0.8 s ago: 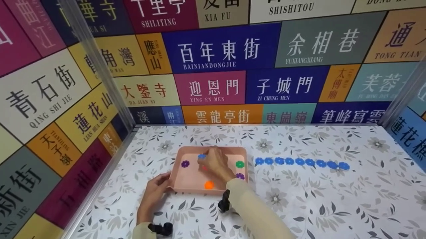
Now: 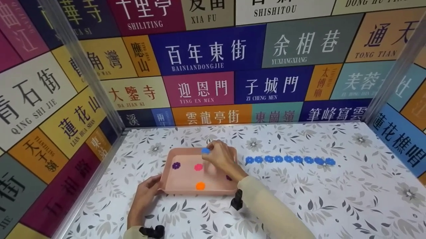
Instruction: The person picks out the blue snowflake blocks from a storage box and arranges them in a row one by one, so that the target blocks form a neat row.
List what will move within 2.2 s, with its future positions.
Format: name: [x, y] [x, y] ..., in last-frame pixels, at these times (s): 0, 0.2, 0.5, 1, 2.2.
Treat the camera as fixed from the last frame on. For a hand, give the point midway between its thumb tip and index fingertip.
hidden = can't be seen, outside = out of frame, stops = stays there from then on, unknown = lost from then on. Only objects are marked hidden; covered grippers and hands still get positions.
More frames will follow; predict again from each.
blue snowflake block: [206, 151] [211, 150] [223, 148] [249, 146] [326, 148]
right hand: [210, 149] [216, 148] [227, 146] [253, 145] [330, 145]

